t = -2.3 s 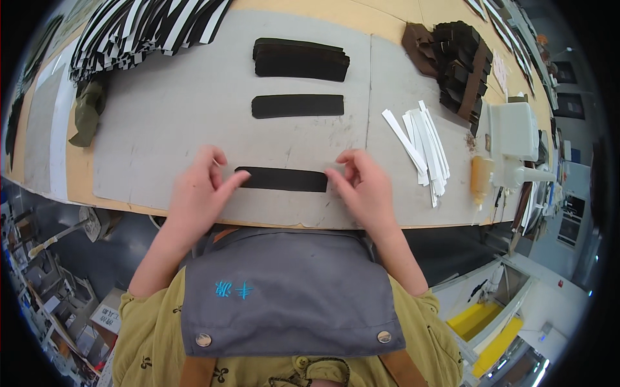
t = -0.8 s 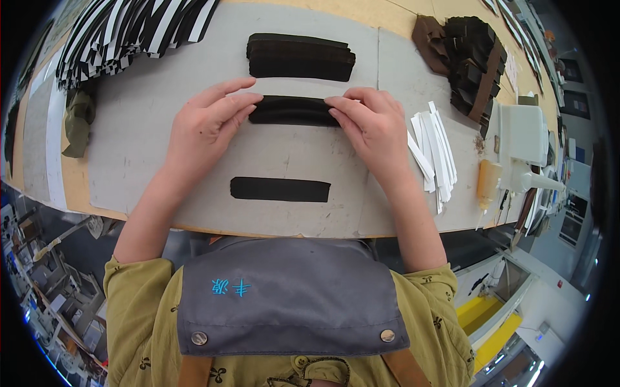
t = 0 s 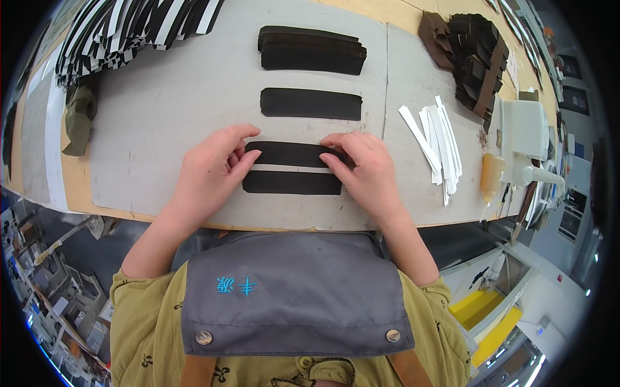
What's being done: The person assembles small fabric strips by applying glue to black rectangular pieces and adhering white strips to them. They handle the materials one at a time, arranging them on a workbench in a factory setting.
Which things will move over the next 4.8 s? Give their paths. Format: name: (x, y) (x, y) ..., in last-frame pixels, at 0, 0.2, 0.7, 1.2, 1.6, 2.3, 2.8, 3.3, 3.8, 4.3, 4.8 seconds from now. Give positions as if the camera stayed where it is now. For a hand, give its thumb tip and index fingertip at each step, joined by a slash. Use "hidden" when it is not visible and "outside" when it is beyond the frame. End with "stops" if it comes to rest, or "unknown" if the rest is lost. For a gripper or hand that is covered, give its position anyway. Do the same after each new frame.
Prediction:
black fabric strip: (311, 104) (311, 104) (314, 104) (322, 104) (313, 103) (302, 131) stops
black fabric strip: hidden hidden hidden hidden hidden (307, 102) (307, 102) (303, 102) (307, 90) (308, 82) (310, 70)
black fabric strip: hidden hidden hidden hidden hidden hidden hidden hidden (306, 96) (306, 88) (308, 70)
left hand: (251, 153)/(255, 133) (248, 158)/(256, 132) (271, 114)/(272, 94) (291, 108)/(288, 101) (291, 100)/(282, 95) (264, 130)/(265, 107) (264, 103)/(269, 82) (269, 107)/(276, 84) (265, 93)/(267, 87) (262, 82)/(270, 75) (261, 80)/(271, 68)
right hand: (325, 157)/(327, 146) (326, 159)/(328, 145) (350, 117)/(358, 94) (356, 114)/(361, 106) (353, 111)/(359, 106) (332, 136)/(333, 126) (346, 115)/(356, 100) (346, 119)/(350, 108) (344, 101)/(351, 99) (350, 92)/(348, 84) (347, 81)/(355, 56)

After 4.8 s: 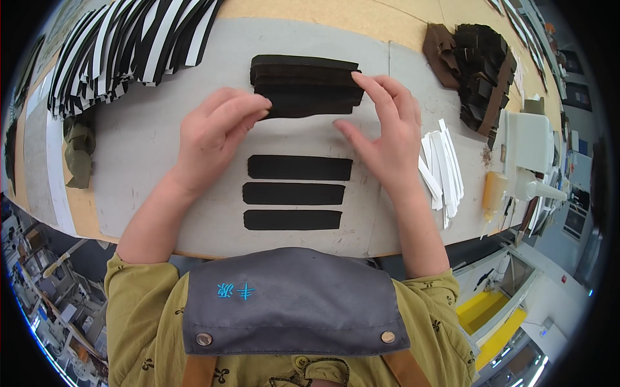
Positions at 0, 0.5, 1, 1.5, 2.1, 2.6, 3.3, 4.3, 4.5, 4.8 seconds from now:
black fabric strip: (305, 106) (293, 141) (297, 141) stops
amber glue squeeze bottle: (495, 192) (495, 192) (495, 192) (495, 192) (495, 192) (496, 187) (451, 260) (402, 283) (405, 279) (396, 279)
left hand: (255, 116)/(264, 106) (264, 134)/(267, 115) (258, 135)/(265, 112) (268, 156)/(274, 113) (293, 230)/(318, 184) (302, 234)/(324, 189) (294, 251)/(313, 223) (252, 242)/(259, 220) (239, 237)/(247, 222) (240, 236)/(248, 223)
right hand: (346, 113)/(354, 86) (331, 145)/(330, 125) (333, 134)/(334, 114) (324, 148)/(329, 112) (476, 190)/(495, 183) (491, 183)/(506, 185) (448, 276)/(457, 214) (389, 305)/(419, 227) (394, 294)/(414, 226) (381, 293)/(406, 225)

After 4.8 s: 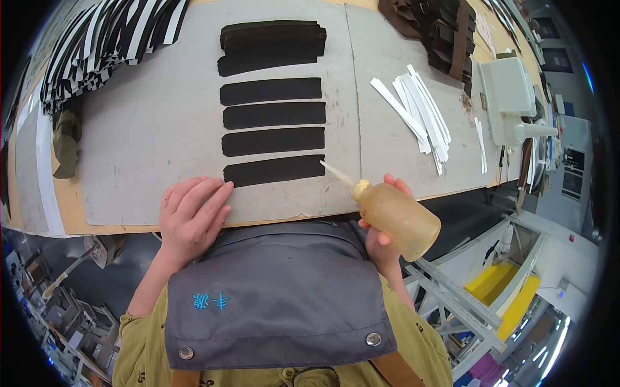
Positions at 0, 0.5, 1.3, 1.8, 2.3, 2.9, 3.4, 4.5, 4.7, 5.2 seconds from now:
amber glue squeeze bottle: (396, 219) (398, 215) (400, 211) (395, 212) (389, 215) (386, 219) (351, 214) (359, 232) (391, 224) (383, 220)
right hand: (383, 241)/(396, 174) (393, 239)/(397, 172) (392, 228)/(395, 176) (383, 227)/(389, 175) (388, 250)/(395, 168) (377, 238)/(394, 177) (348, 240)/(363, 167) (325, 255)/(365, 188) (364, 249)/(395, 182) (370, 247)/(386, 178)

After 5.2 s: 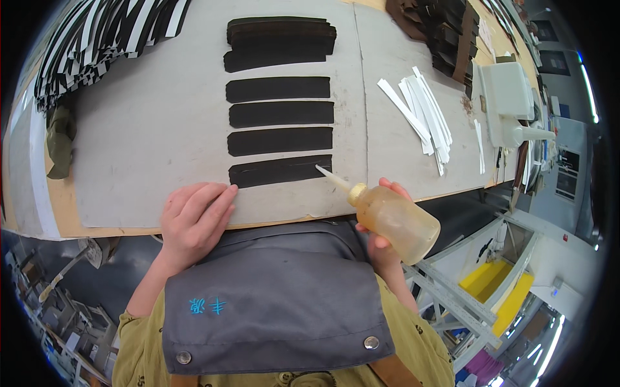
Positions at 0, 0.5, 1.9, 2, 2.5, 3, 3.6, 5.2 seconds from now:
amber glue squeeze bottle: (395, 223) (354, 217) (399, 199) (391, 199) (335, 194) (351, 211) (398, 202) (403, 178)
left hand: (224, 204)/(233, 189) (229, 205)/(237, 190) (220, 181)/(226, 156) (221, 180)/(227, 156) (224, 182)/(230, 157) (222, 182)/(228, 157) (218, 179)/(226, 158) (214, 154)/(225, 130)
right hand: (378, 247)/(390, 179) (324, 255)/(337, 171) (380, 216)/(396, 158) (372, 218)/(388, 156) (291, 232)/(320, 144) (306, 240)/(342, 161) (378, 222)/(396, 159) (386, 187)/(402, 142)

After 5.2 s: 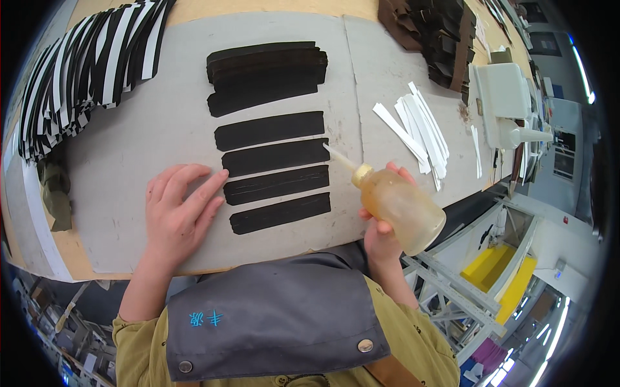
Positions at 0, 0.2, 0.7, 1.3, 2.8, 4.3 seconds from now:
amber glue squeeze bottle: (400, 209) (387, 208) (325, 218) (407, 210) (418, 169) (308, 198)
left hand: (212, 198)/(219, 174) (213, 197)/(222, 174) (216, 199)/(225, 177) (212, 196)/(221, 178) (206, 186)/(212, 157) (208, 174)/(218, 150)
right hand: (383, 228)/(399, 165) (366, 235)/(382, 163) (283, 255)/(305, 166) (391, 233)/(404, 165) (424, 188)/(405, 134) (262, 237)/(289, 139)

